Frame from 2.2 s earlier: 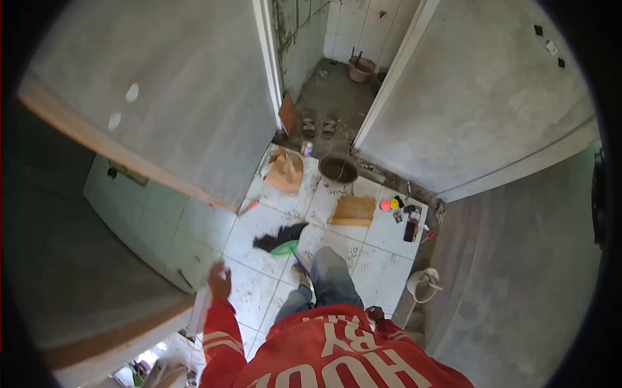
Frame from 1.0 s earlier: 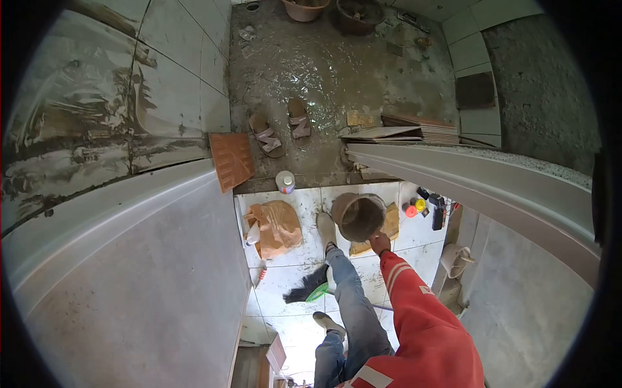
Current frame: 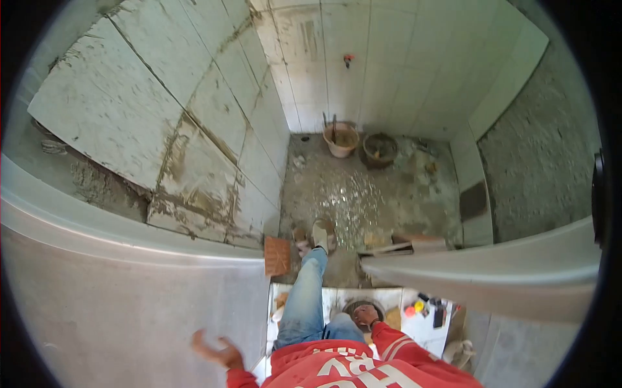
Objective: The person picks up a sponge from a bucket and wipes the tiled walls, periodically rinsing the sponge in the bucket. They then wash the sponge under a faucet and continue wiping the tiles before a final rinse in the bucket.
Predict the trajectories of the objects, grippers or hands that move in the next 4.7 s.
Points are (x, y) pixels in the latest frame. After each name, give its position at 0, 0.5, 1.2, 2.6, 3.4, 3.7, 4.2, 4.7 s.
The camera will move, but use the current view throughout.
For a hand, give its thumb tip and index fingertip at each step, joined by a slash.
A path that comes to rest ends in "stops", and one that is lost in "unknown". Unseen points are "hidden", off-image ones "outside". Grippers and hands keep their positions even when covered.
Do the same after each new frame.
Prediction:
ragged yellow sponge: hidden (342, 140) (342, 140) (343, 127) (338, 115) (342, 103) outside outside
left hand: (214, 338)/(199, 332) (272, 210)/(273, 207) (324, 154)/(310, 149) (334, 139)/(326, 139) (337, 112)/(338, 120) (335, 96)/(329, 103) (209, 36)/(200, 27) (176, 29)/(155, 29)
right hand: (350, 308)/(350, 309) (342, 198)/(342, 201) (354, 137)/(356, 136) (344, 125)/(343, 127) (345, 120)/(344, 115) (342, 103)/(339, 103) outside outside

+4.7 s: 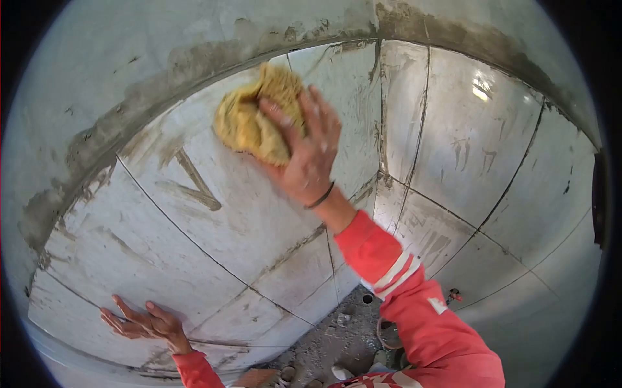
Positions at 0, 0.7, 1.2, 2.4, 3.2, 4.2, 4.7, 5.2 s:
ragged yellow sponge: (259, 114) (377, 55) hidden (365, 243) (338, 101) (355, 45) (370, 48) (176, 247)
right hand: (258, 139)/(278, 94) (360, 68)/(384, 55) unknown

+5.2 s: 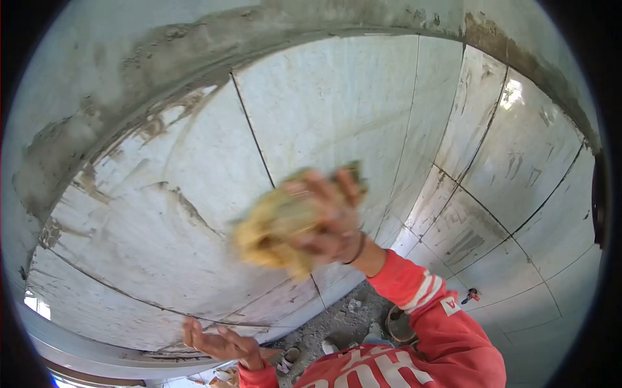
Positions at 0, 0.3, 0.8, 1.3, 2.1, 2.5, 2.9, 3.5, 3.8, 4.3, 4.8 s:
ragged yellow sponge: (290, 221) (403, 84) (463, 54) (468, 46) (430, 181) (397, 224) (353, 336) (330, 296) (331, 184) (103, 191) (284, 50)
oval yellow sponge: hidden hidden hidden hidden hidden hidden (371, 344) (261, 383) (76, 359) (22, 278) (44, 289)
left hand: (218, 330)/(193, 323) (258, 347)/(253, 338) (344, 342)/(340, 336) (351, 345)/(348, 343) (346, 363)/(347, 362) (360, 311)/(348, 302) (349, 338)/(352, 324) outside/(250, 369) unknown
right hand: (285, 235)/(288, 220) (363, 104)/(391, 85) (448, 59)/(465, 52) (461, 54)/(472, 53) (424, 176)/(435, 173) (391, 231)/(394, 212) (366, 344)/(351, 328) (335, 301)/(318, 282) (315, 187)/(372, 140) (98, 230)/(100, 127) (239, 116)/(278, 10)

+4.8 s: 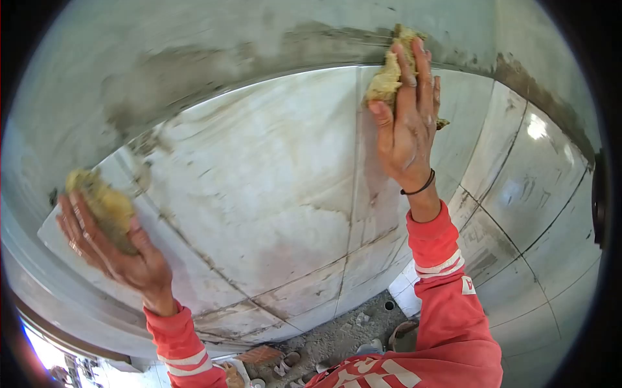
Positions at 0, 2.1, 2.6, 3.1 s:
oval yellow sponge: (101, 207) hidden hidden (194, 319)

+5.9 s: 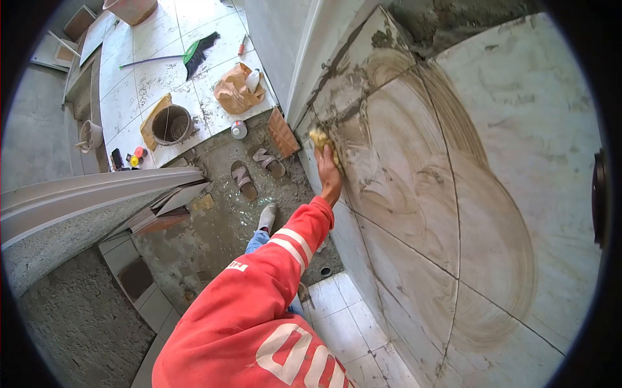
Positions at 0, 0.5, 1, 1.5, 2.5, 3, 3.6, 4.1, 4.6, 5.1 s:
ragged yellow sponge: hidden hidden hidden outside (298, 327) (282, 297) (285, 289) (286, 285) (288, 286) (284, 294)
oval yellow sponge: hidden hidden (531, 299) (398, 334) hidden hidden hidden hidden hidden hidden

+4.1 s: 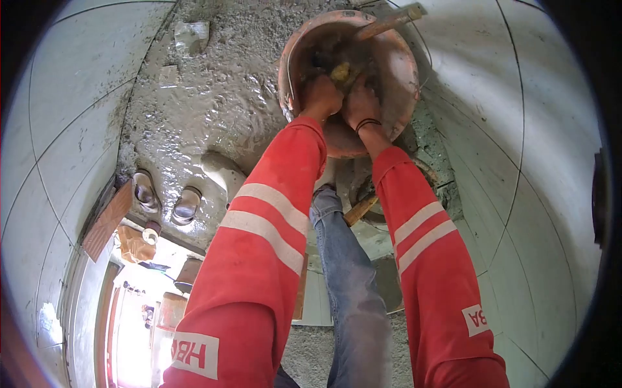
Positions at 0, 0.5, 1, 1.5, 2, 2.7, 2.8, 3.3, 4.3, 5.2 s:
ragged yellow sponge: (341, 75) (339, 72) (351, 101) (441, 133) hidden hidden hidden hidden hidden hidden
left hand: (335, 92)/(326, 84) (327, 75)/(315, 78) (344, 74)/(326, 73) (430, 88)/(403, 96) unknown
right hand: (344, 99)/(362, 84) (337, 100)/(353, 68) (352, 103)/(362, 81) (537, 140)/(507, 126) unknown

